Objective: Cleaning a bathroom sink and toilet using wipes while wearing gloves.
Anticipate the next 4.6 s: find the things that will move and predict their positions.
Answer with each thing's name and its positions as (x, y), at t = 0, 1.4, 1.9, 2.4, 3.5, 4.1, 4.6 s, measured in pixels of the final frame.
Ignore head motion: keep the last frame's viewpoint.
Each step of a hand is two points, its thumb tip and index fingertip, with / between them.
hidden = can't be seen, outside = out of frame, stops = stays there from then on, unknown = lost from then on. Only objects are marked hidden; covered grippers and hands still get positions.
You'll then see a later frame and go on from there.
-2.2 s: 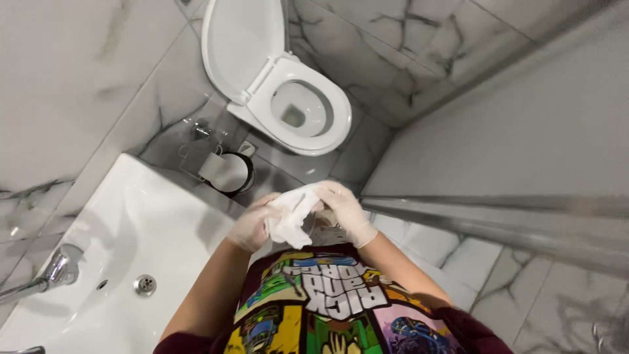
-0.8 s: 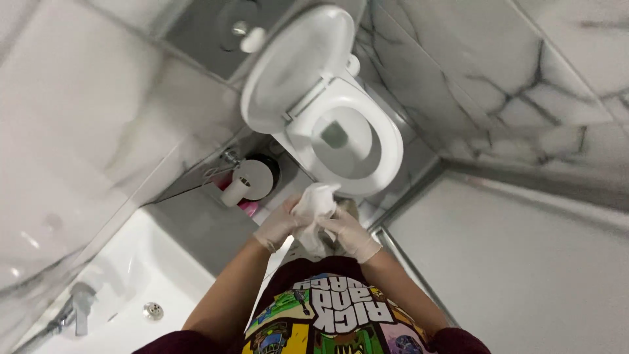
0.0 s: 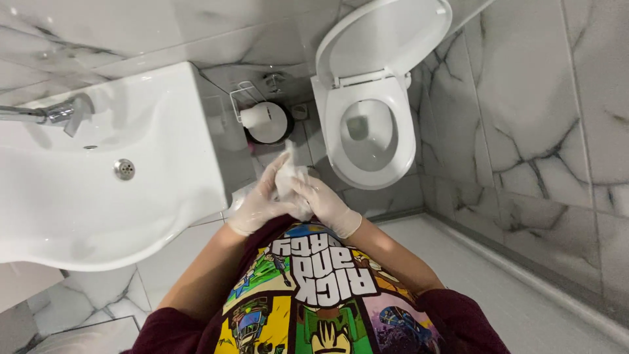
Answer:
white wipe: (291, 182) (293, 185) (324, 164) (338, 89) (340, 118) (392, 74) (397, 156)
left hand: (294, 199)/(284, 152) (285, 167)/(283, 147) (320, 164)/(322, 162) (334, 95)/(336, 89) (339, 131)/(340, 115) (391, 98)/(396, 79) (384, 164)/(402, 164)
right hand: (299, 182)/(289, 179) (303, 184)/(298, 178) (322, 173)/(329, 156) (343, 168)/(351, 162) (371, 179)/(378, 173) (377, 182)/(381, 179) (382, 186)/(386, 183)

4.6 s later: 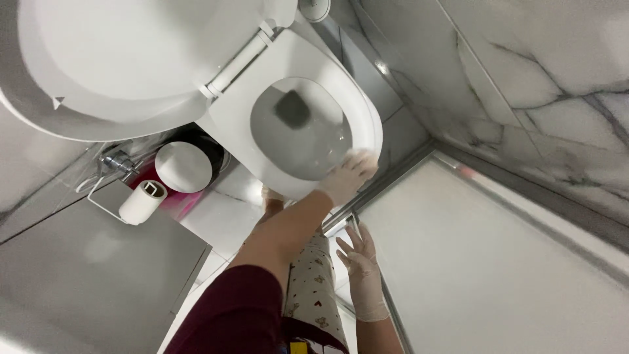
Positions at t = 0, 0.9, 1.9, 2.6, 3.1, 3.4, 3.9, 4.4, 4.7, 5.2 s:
white wipe: (362, 157) (206, 127) (187, 133) (224, 86) (232, 70) (207, 95) (257, 154) (218, 80) (269, 30) (297, 203)
white toilet seat ring: (300, 126) (300, 126) (300, 126) (300, 126) (300, 126) (300, 126) (300, 126) (301, 128) (307, 133) (303, 144)
left hand: (348, 181)/(374, 164) (215, 148)/(221, 129) (183, 139)/(179, 129) (227, 109)/(232, 93) (230, 101)/(241, 71) (198, 114)/(204, 90) (245, 167)/(258, 137) (224, 100)/(228, 81) (271, 60)/(275, 28) (281, 207)/(294, 195)
right hand: (351, 253)/(360, 225) (338, 261)/(348, 233) (338, 270)/(349, 240) (343, 267)/(352, 238) (350, 267)/(359, 238) (357, 276)/(365, 246) (347, 211)/(357, 196) (354, 191)/(353, 187) (357, 194)/(354, 191) (362, 221)/(362, 218)

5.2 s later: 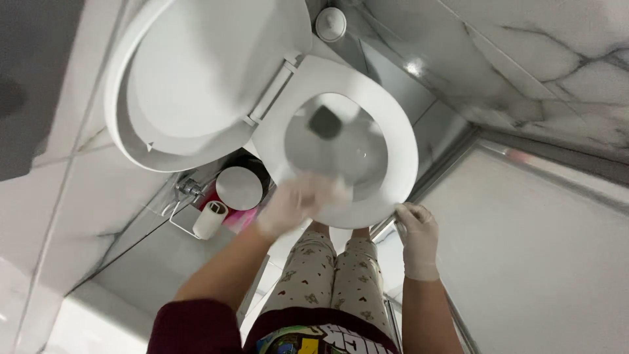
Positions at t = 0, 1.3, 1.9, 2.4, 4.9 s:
white wipe: (334, 192) (210, 166) (255, 204) hidden (285, 150)
white toilet seat ring: (336, 145) (299, 135) (214, 87) (213, 80) hidden
left hand: (321, 197)/(330, 185) (200, 192)/(212, 169) (247, 217)/(255, 205) (288, 120)/(280, 93) (294, 159)/(293, 151)
right hand: (400, 206)/(401, 204) (307, 184)/(314, 181) (164, 71)/(162, 62) (168, 72)/(167, 64) unknown

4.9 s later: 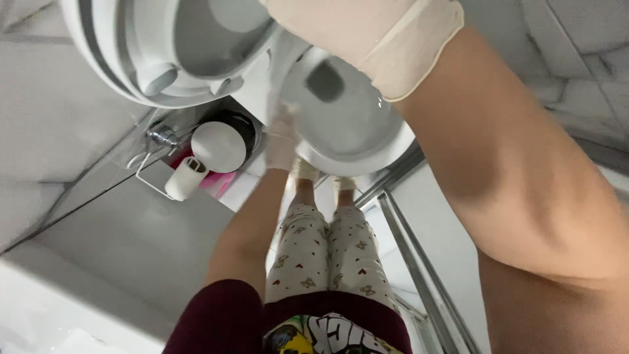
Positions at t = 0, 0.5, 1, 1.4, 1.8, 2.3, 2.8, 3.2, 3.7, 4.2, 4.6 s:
white wipe: (287, 110) (363, 161) (417, 138) (388, 16) outside outside (431, 117) (379, 173) (366, 193) (368, 177) (363, 156)
left hand: (299, 123)/(295, 113) (349, 182)/(365, 168) (391, 138)/(419, 135) (377, 48)/(383, 24) (338, 24)/outside (350, 42)/(352, 17) (409, 120)/(420, 107) (378, 180)/(388, 169) (364, 182)/(366, 162) (357, 185)/(364, 178) (363, 171)/(361, 160)

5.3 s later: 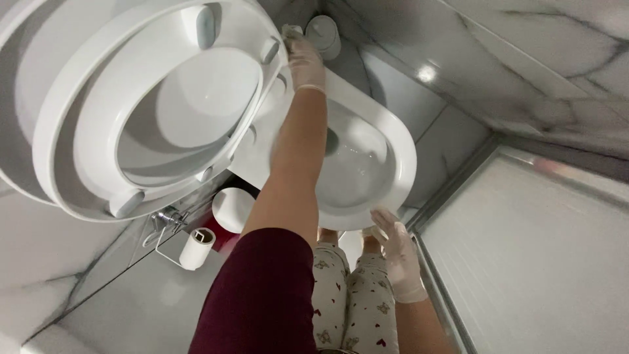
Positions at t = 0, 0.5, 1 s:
left hand: (303, 49)/(290, 29) (292, 83)/(290, 83) (280, 99)/(278, 95)

